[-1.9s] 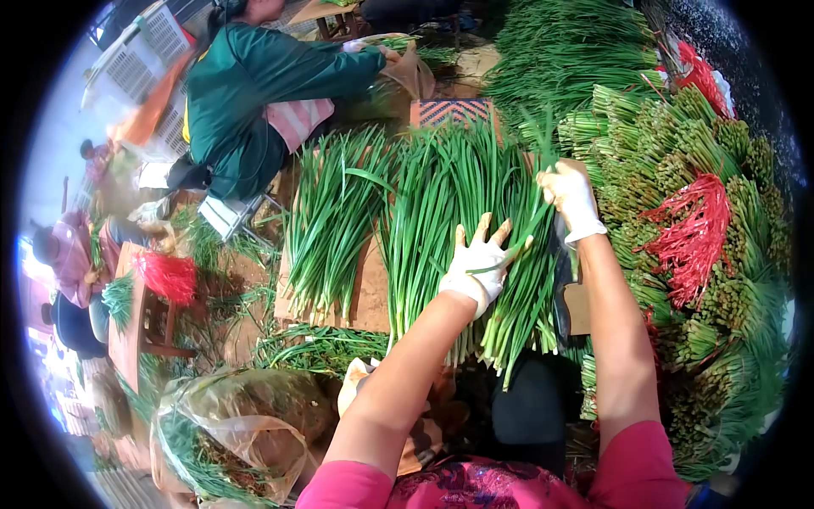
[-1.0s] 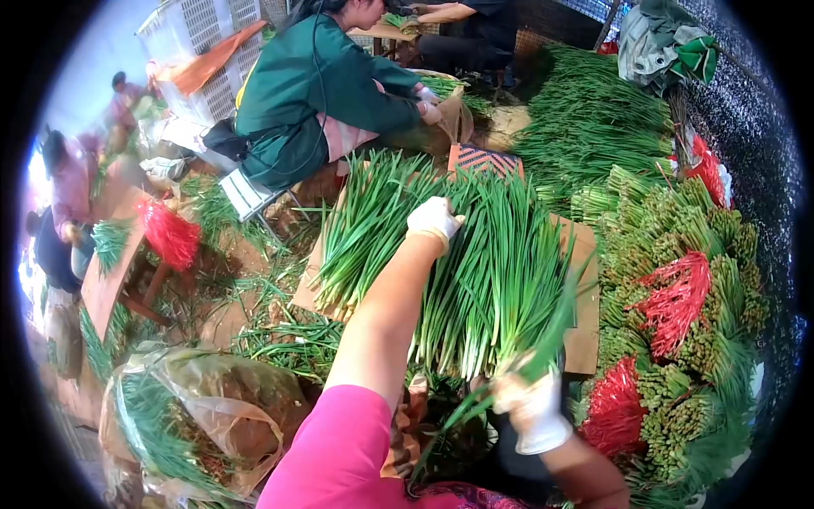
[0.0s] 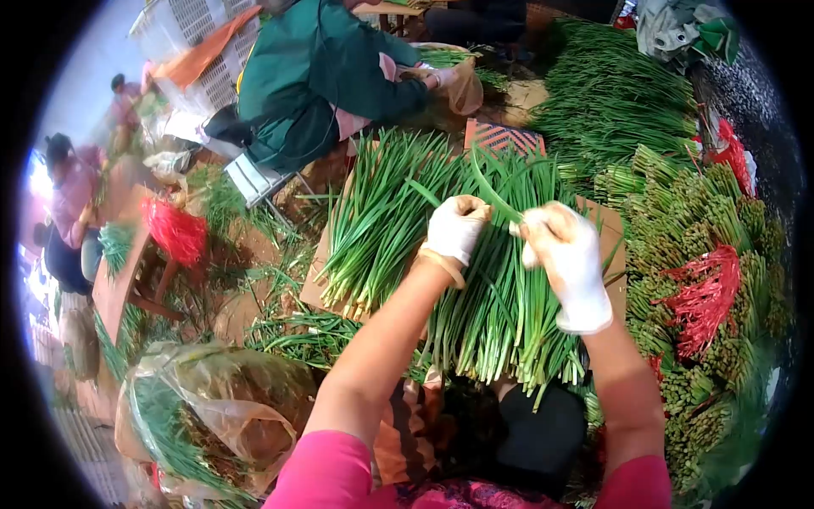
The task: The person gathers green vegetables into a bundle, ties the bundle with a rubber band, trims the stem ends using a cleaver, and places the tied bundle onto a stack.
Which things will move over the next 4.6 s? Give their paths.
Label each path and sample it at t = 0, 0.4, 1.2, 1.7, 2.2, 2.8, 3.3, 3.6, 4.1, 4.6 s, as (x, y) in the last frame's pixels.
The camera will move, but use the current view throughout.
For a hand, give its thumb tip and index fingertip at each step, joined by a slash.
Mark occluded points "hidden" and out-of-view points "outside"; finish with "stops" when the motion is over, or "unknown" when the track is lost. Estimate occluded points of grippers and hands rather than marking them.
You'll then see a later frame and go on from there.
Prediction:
left hand: (489, 213)/(485, 206) (474, 237)/(455, 184) (470, 236)/(461, 193) (482, 230)/(464, 193) (493, 243)/(483, 205) (447, 293)/(417, 290) (465, 274)/(452, 263) (562, 282)/(557, 273) (553, 287)/(548, 287) (523, 267)/(522, 269)
right hand: (526, 227)/(517, 227) (479, 289)/(465, 274) (509, 233)/(499, 233) (501, 200)/(498, 198) (619, 119)/(608, 109) (590, 286)/(589, 300) (577, 259)/(577, 270) (581, 253)/(575, 260) (539, 259)/(547, 237) (534, 357)/(556, 315)

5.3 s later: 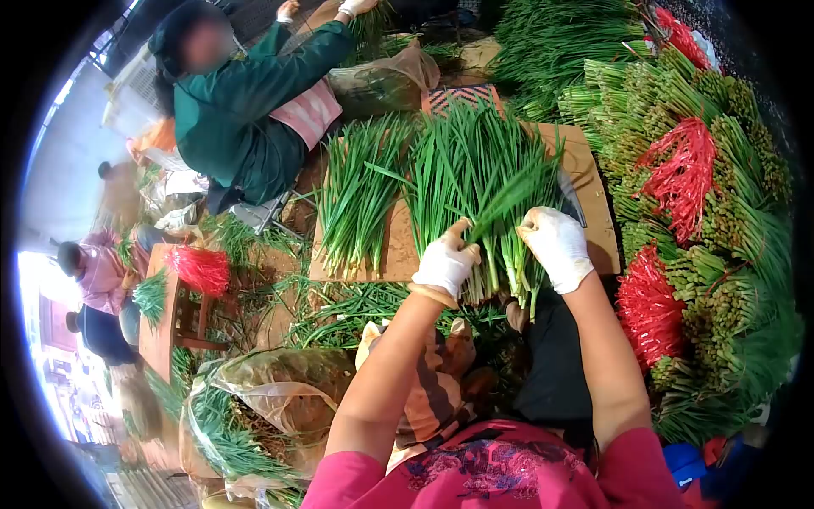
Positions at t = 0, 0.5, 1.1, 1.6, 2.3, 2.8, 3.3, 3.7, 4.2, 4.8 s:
large bunch of green stalks: (481, 191) (481, 191) (481, 191) (481, 191) (481, 191) (481, 191) (481, 191) (481, 191) (485, 202) (518, 105)
loose green leaf: hidden hidden hidden (650, 166) (447, 386) (447, 386) hidden hidden hidden hidden
left hand: (478, 245)/(463, 218) (469, 242)/(471, 230) (476, 226)/(480, 227) (489, 227)/(477, 219) (465, 225)/(467, 229) (465, 228)/(455, 220) (427, 223)/(409, 215) (433, 209)/(417, 207) (473, 201)/(471, 199) (512, 160)/(478, 74)
right hand: (517, 232)/(532, 229) (490, 234)/(496, 234) (499, 225)/(504, 227) (605, 214)/(594, 215) (527, 401)/(531, 387) (490, 253)/(499, 256) (570, 247)/(579, 251) (574, 207)/(581, 223) (497, 199)/(493, 203) (534, 131)/(542, 95)

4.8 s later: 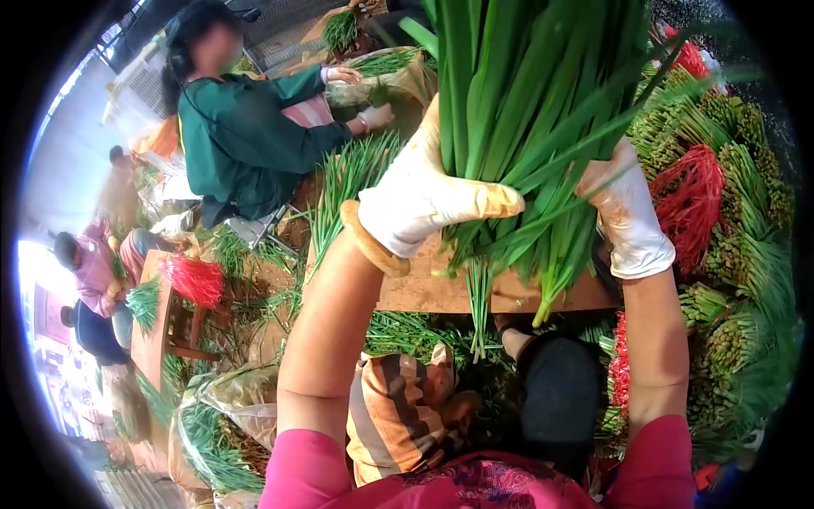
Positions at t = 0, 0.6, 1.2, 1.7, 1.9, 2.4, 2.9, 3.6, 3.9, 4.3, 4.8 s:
large bunch of green stalks: (528, 140) (504, 175) (484, 245) (491, 242) (488, 243) stops
small handful of green stalks: hidden hidden hidden hidden hidden (420, 259) (421, 248) (409, 206) (357, 234) (370, 256) (370, 256)
left hand: (520, 213)/(485, 104) (492, 122)/(491, 118) (405, 219)/(394, 207) (458, 276)/(450, 260) (444, 276)/(445, 268) (415, 323)/(409, 307) (440, 321)/(429, 327) (354, 284)/(370, 274) (331, 296)/(319, 277) (444, 389)/(427, 388) (462, 349)/(468, 354)
right hand: (544, 173)/(554, 129) (513, 117)/(504, 116) (554, 205)/(553, 181) (521, 284)/(529, 284) (528, 285)/(544, 297) (480, 280)/(481, 280) (429, 285)/(437, 285) (371, 238)/(368, 246) (376, 241)/(385, 245) (446, 286)/(448, 280) (456, 285)/(455, 277)

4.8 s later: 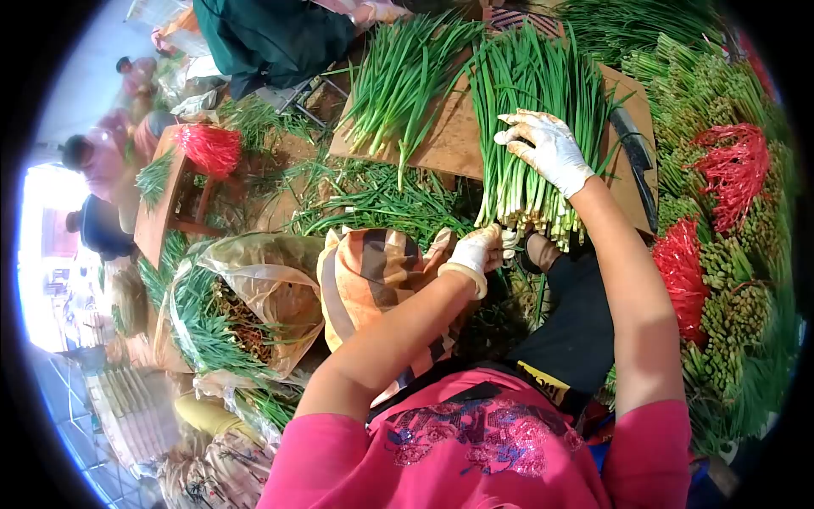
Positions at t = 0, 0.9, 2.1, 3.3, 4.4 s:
left hand: (497, 223)/(502, 231) (498, 239)/(499, 239) (499, 314)/(509, 293) (544, 163)/(545, 120) (559, 144)/(550, 117)
right hand: (509, 145)/(508, 139) (507, 145)/(508, 140) (478, 329)/(471, 312) (568, 201)/(578, 211) (579, 177)/(572, 180)

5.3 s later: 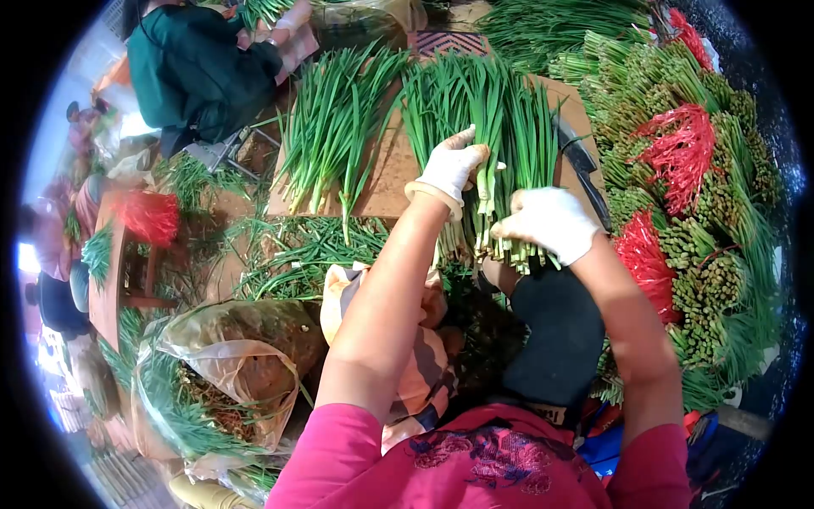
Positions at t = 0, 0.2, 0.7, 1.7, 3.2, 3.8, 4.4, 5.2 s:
left hand: (487, 147)/(476, 131) (481, 151)/(472, 135) (481, 157)/(482, 137) (471, 156)/(467, 137) (428, 171)/(421, 172) (570, 275)/(593, 233) (644, 205)/(642, 197) (652, 164)/(652, 161)
right hand: (501, 231)/(525, 217) (507, 220)/(518, 232) (529, 200)/(527, 195) (515, 370)/(528, 351) (438, 369)/(441, 358) (656, 362)/(616, 352) (645, 408)/(635, 398) (634, 371)/(625, 365)

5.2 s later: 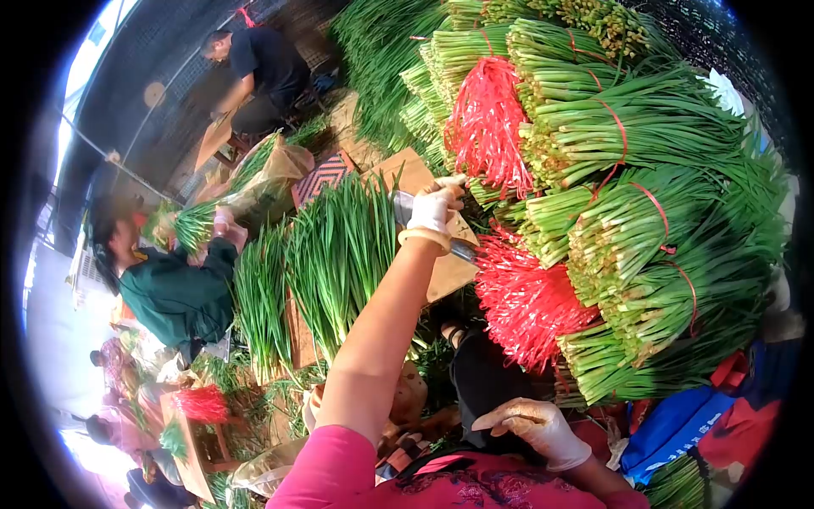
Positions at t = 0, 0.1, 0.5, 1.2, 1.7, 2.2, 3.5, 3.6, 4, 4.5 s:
thin red tie band: hidden hidden (503, 163) (448, 338) (388, 438) (394, 424) (416, 277) (402, 277) (360, 299) (311, 326)
left hand: (459, 184)/(461, 178) (470, 193)/(476, 189) (517, 176)/(525, 159) (437, 345)/(438, 341) (387, 445)/(382, 442) (392, 413)/(393, 412) (321, 337)/(320, 335) (313, 332)/(315, 334) (316, 324)/(314, 324) (330, 318)/(323, 312)
right hand: (504, 421)/(487, 420) (502, 425)/(486, 424) (497, 432)/(479, 430) (495, 442)/(481, 435) (395, 440)/(395, 429) (393, 447)/(387, 429) (423, 275)/(431, 273) (418, 271)/(425, 273) (360, 296)/(357, 295) (300, 332)/(296, 330)

